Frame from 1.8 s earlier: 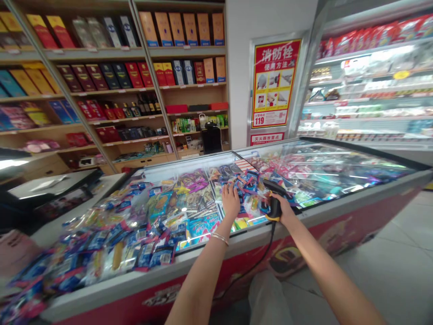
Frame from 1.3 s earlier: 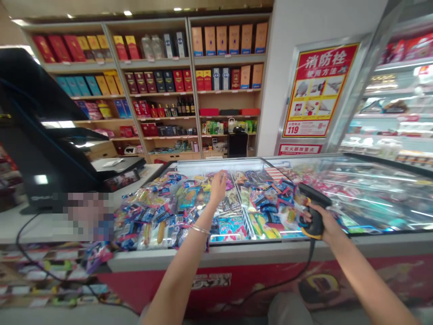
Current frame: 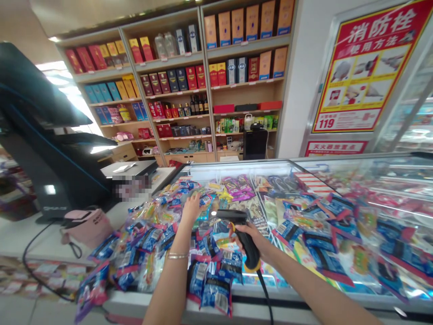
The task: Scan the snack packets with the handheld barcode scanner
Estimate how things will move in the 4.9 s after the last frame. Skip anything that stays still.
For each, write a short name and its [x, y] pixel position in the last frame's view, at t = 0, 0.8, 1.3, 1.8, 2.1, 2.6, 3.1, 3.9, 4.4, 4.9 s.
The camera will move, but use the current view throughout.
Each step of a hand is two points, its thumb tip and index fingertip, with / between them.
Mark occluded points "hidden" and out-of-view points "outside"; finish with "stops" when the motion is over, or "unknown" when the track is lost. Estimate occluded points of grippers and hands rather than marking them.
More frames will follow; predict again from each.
black and yellow barcode scanner: [243, 235] [243, 223] [243, 223] [243, 224] [244, 224] [313, 229] [421, 266] [414, 258] [239, 224] [225, 231]
blue and pink snack packet: [202, 200] [208, 198] [210, 197] [210, 197] [211, 196] [227, 192] [304, 224] hidden hidden hidden
left hand: [202, 206]/[201, 196] [209, 203]/[207, 193] [211, 203]/[209, 191] [211, 202]/[208, 191] [212, 202]/[208, 191] [229, 198]/[226, 188] [317, 232]/[303, 213] [270, 208]/[263, 187] [152, 231]/[148, 221] [178, 217]/[175, 207]
right hand: [236, 225]/[231, 228] [247, 223]/[239, 219] [246, 222]/[238, 219] [246, 222]/[238, 220] [247, 221]/[238, 218] [311, 217]/[298, 220] [406, 253]/[399, 250] [392, 246]/[385, 236] [231, 220]/[230, 219] [217, 225]/[215, 224]

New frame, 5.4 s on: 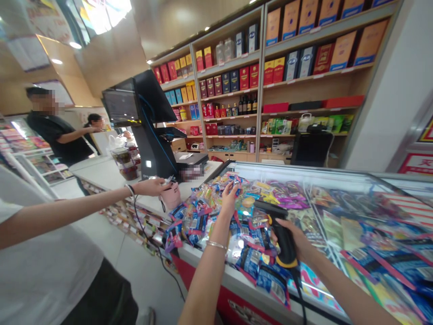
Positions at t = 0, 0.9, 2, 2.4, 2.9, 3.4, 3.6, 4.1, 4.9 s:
black and yellow barcode scanner: [281, 230] [286, 225] [283, 224] [283, 224] [284, 224] [285, 223] [285, 224] [286, 224] outside
blue and pink snack packet: [234, 184] [244, 193] [244, 194] [243, 193] [246, 194] [244, 193] [244, 193] [244, 193] [355, 230]
left hand: [238, 185]/[235, 181] [245, 200]/[241, 186] [247, 200]/[245, 188] [249, 197]/[245, 189] [248, 199]/[246, 188] [248, 200]/[246, 188] [248, 200]/[245, 188] [248, 198]/[245, 186] [376, 239]/[350, 227]
right hand: [275, 220]/[270, 226] [276, 218]/[273, 220] [275, 221]/[273, 223] [275, 222]/[272, 224] [275, 221]/[274, 224] [276, 221]/[276, 224] [276, 221]/[277, 225] [277, 220]/[275, 223] outside

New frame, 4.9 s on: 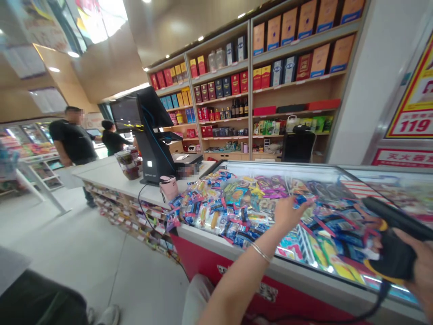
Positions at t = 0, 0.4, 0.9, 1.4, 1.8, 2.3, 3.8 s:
black and yellow barcode scanner: [398, 242] [409, 254] [423, 270] [322, 221] [269, 195] [249, 203] [250, 203]
blue and pink snack packet: [301, 201] [329, 226] [328, 225] hidden hidden hidden hidden
clear packet with yellow snack: hidden hidden hidden hidden hidden [198, 185] [217, 188]
left hand: [310, 204]/[300, 200] [348, 241]/[340, 219] [343, 234]/[332, 216] [281, 183]/[273, 170] [213, 173]/[208, 167] [203, 186]/[197, 185] [220, 188]/[213, 194]

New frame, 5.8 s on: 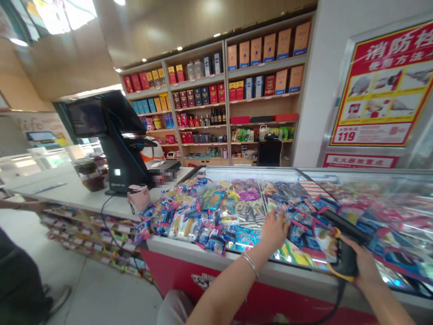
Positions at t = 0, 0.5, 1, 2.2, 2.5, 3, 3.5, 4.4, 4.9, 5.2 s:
black and yellow barcode scanner: hidden [344, 246] hidden [222, 212] [223, 210] [225, 205] [225, 205] [237, 198] [333, 228] [360, 247]
clear packet with yellow snack: hidden hidden hidden [173, 192] [175, 189] [203, 190] [202, 191] [204, 183] [271, 209] [283, 211]
left hand: [289, 223]/[282, 209] [292, 224]/[285, 211] [243, 186]/[245, 182] [178, 194]/[169, 194] [179, 191]/[171, 186] [205, 190]/[203, 184] [206, 192]/[203, 185] [209, 190]/[205, 183] [276, 211]/[267, 200] [295, 218]/[290, 209]

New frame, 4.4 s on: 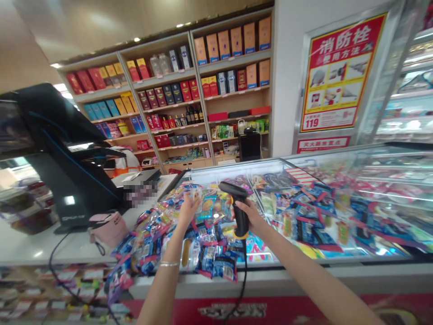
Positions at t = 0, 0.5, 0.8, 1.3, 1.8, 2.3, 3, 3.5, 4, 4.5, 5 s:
black and yellow barcode scanner: [239, 206] [346, 218] [370, 230] [358, 226] [362, 226] [263, 207] [223, 220] [217, 229] stops
clear packet with yellow snack: [194, 193] [274, 207] [286, 208] [290, 209] hidden hidden hidden hidden hidden hidden hidden
clear packet with yellow snack: hidden hidden hidden hidden hidden hidden [164, 210] [181, 204] [178, 205] stops
left hand: [201, 199]/[194, 192] [280, 210]/[267, 199] [301, 213]/[292, 204] [304, 211]/[297, 201] [298, 205]/[292, 200] [195, 194]/[197, 191] [174, 214]/[165, 213] [183, 197]/[181, 197] stops
right hand: [236, 202]/[231, 200] [346, 214]/[331, 213] [360, 221]/[353, 221] [349, 218]/[342, 218] [351, 218]/[345, 218] [257, 202]/[254, 203] [217, 213]/[216, 219] [214, 224]/[209, 224] [214, 229]/[209, 227] stops

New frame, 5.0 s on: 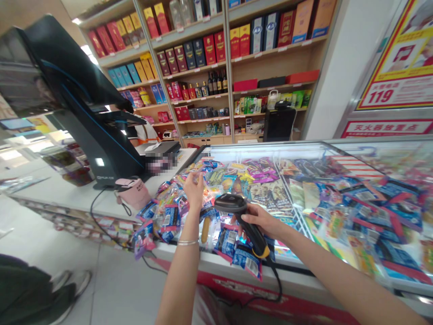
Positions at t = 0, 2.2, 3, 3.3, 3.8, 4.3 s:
black and yellow barcode scanner: [243, 218] [256, 210] [263, 199] [263, 199] [264, 200] [354, 206]
clear packet with yellow snack: [197, 181] [209, 188] [220, 178] [223, 180] [223, 179] [259, 192]
left hand: [201, 174]/[200, 176] [213, 184]/[205, 181] [224, 186]/[221, 191] [228, 187]/[224, 194] [226, 185]/[222, 194] [265, 199]/[260, 208]
right hand: [242, 217]/[234, 213] [247, 203]/[243, 202] [259, 190]/[255, 190] [259, 190]/[255, 189] [260, 190]/[255, 190] [351, 198]/[343, 195]

